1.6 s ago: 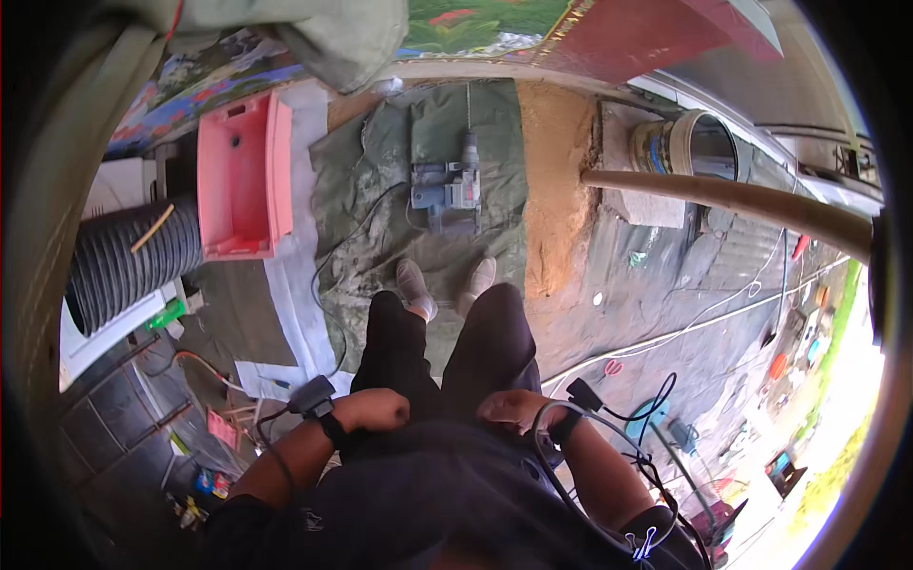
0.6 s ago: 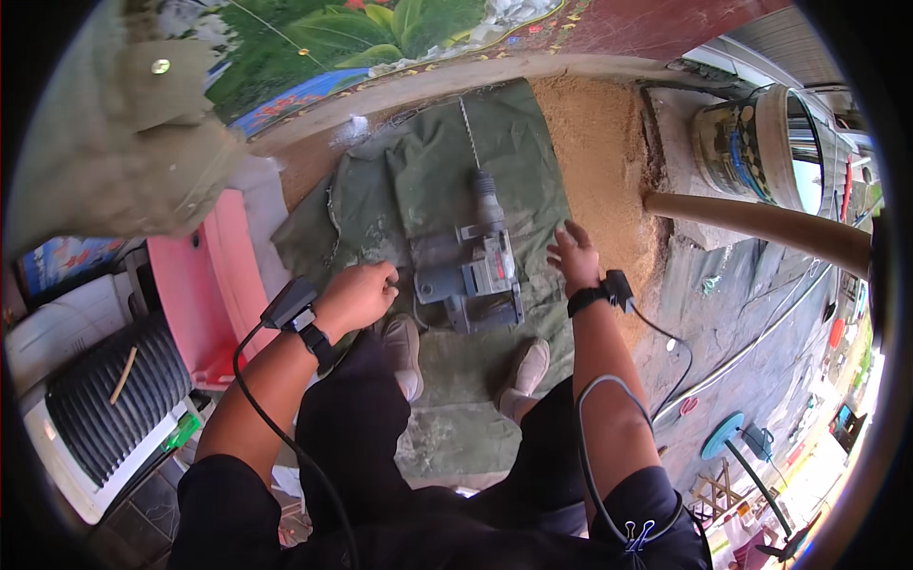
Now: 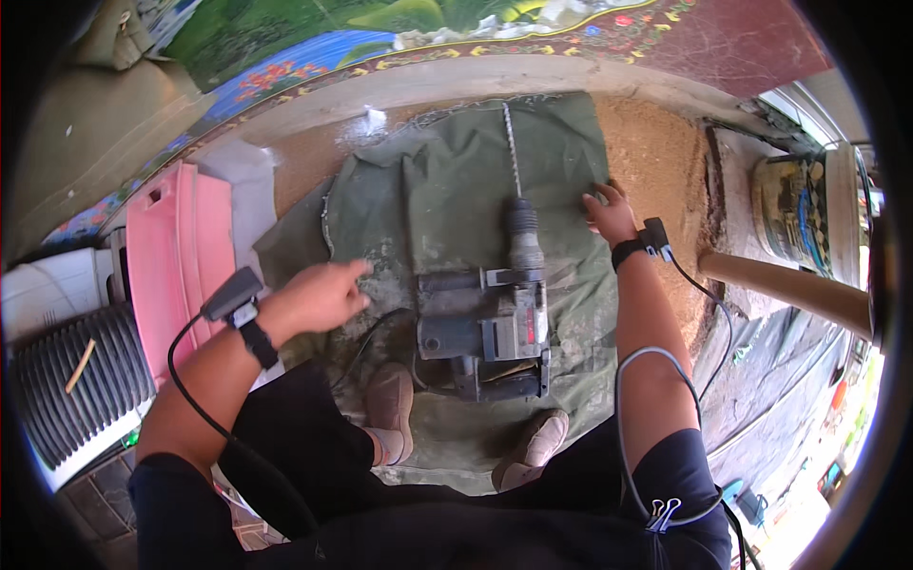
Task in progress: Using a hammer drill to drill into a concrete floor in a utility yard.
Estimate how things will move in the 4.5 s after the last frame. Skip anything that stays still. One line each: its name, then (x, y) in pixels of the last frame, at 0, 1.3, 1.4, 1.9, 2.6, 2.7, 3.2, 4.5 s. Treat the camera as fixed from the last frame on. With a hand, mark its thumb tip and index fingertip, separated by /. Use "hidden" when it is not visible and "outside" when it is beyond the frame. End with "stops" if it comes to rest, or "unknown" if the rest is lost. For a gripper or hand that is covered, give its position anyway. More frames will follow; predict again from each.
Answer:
blue-grey hammer drill: (508, 325) (509, 319) (508, 319) (508, 322) (533, 326) (536, 325) (540, 322) (543, 316)
left hand: (364, 301)/(367, 269) (454, 293)/(462, 269) (455, 292)/(461, 269) (465, 293)/(462, 273) (494, 289)/(492, 276) (497, 285)/(495, 274) (502, 284)/(499, 277) (506, 275)/(504, 267)
right hand: (584, 195)/(593, 187) (595, 241)/(606, 239) (589, 259)/(598, 260) (545, 377)/(513, 377) (537, 366)/(525, 364) (541, 363)/(529, 363) (543, 360)/(533, 362) (545, 353)/(535, 358)

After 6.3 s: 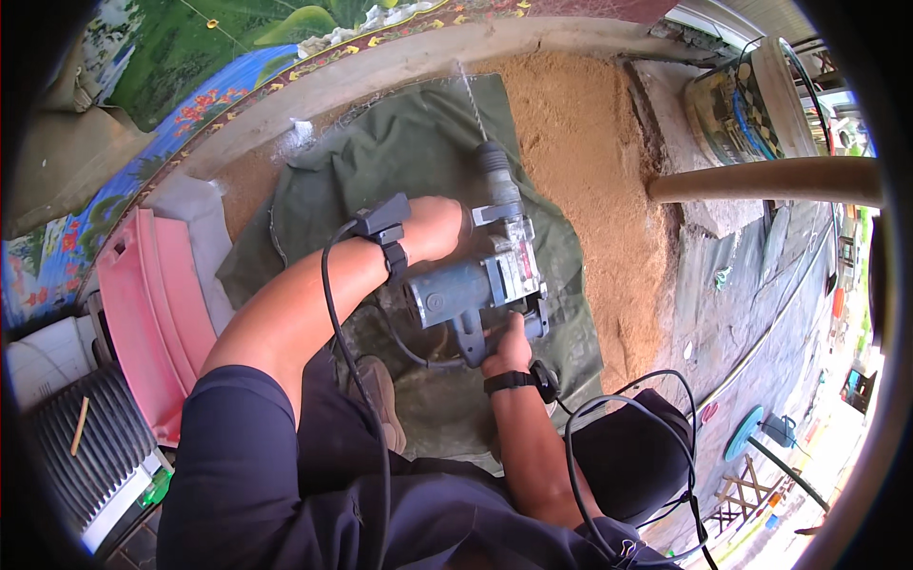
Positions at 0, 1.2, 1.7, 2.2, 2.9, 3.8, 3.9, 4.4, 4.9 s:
blue-grey hammer drill: (499, 268) (495, 261) (501, 257) (499, 255) (501, 256) (502, 251) stops
right hand: (512, 311)/(502, 322) (511, 302)/(505, 313) (516, 302)/(510, 310) (513, 301)/(507, 310) (516, 298)/(511, 308) (516, 296)/(509, 302) stops

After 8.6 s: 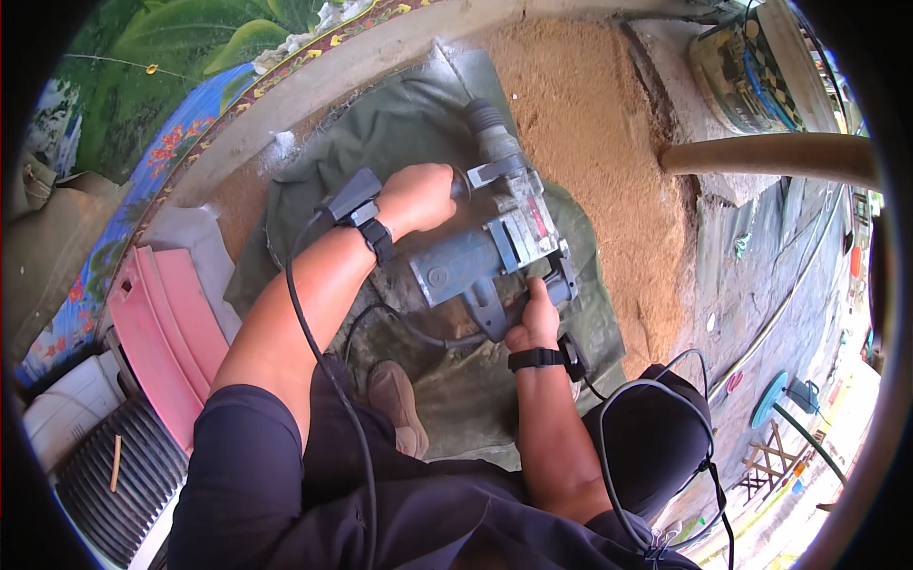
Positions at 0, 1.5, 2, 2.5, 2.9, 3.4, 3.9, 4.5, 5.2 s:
blue-grey hammer drill: (509, 232) (507, 229) (507, 226) (508, 225) (508, 227) (504, 226) (506, 225) (504, 229) (523, 249)
left hand: (445, 204)/(437, 191) (442, 200)/(433, 187) (441, 197)/(432, 184) (443, 195)/(434, 181) (442, 197)/(432, 185) (440, 197)/(431, 184) (440, 195)/(431, 182) (438, 197)/(432, 185) (461, 225)/(453, 210)

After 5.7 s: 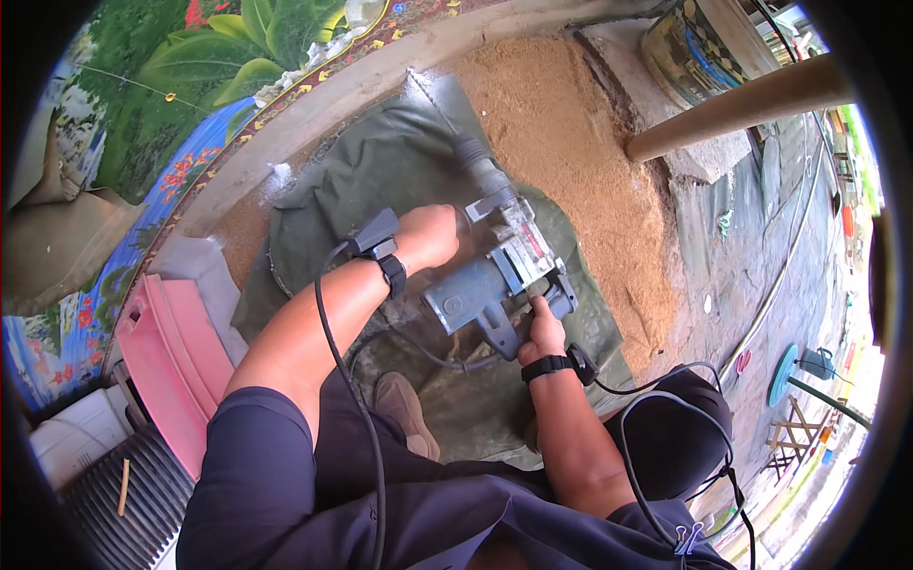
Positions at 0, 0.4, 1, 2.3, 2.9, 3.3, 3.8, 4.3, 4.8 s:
blue-grey hammer drill: (512, 256) (511, 256) (489, 222) (481, 239) (506, 343) (486, 424) (565, 503) (586, 528) (744, 480)
left hand: (450, 240)/(443, 229) (449, 241)/(443, 229) (426, 201)/(418, 192) (430, 222)/(422, 212) (444, 329)/(432, 313) (412, 450)/(389, 426) (471, 559)/(439, 534) outside (750, 518)/(764, 499)
right hand: (533, 297)/(533, 302) (532, 296)/(533, 304) (517, 263)/(520, 271) (519, 285)/(521, 298) (529, 381)/(532, 392) (524, 452)/(525, 456) (660, 525)/(653, 504) outside outside

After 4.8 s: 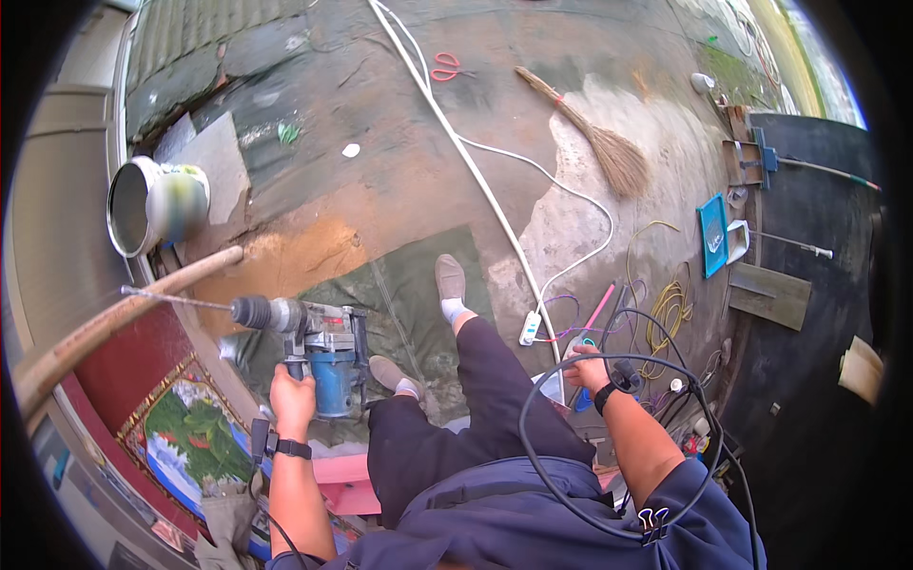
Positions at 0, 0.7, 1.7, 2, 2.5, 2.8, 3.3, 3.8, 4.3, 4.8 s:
blue-grey hammer drill: (322, 339) (322, 295) (508, 219) (631, 201) (691, 209) (713, 272) (726, 278) (733, 261) (705, 267) (675, 257)
left hand: (306, 378)/(294, 376) (282, 320)/(273, 305) (475, 277)/(455, 249) (626, 228)/(608, 207) (700, 243)/(682, 227) (723, 308)/(710, 304) (741, 305)/(729, 307) (746, 282)/(737, 289) (715, 280)/(708, 285) (682, 267)/(676, 271)
right hand: (569, 355)/(572, 349) (550, 408)/(550, 404) (676, 346)/(669, 343) (719, 316)/(713, 314) (761, 258)/(755, 258) (784, 218)/(778, 217) (772, 158)/(764, 156) (761, 123)/(754, 120) (756, 148)/(753, 146) (754, 147)/(751, 145)

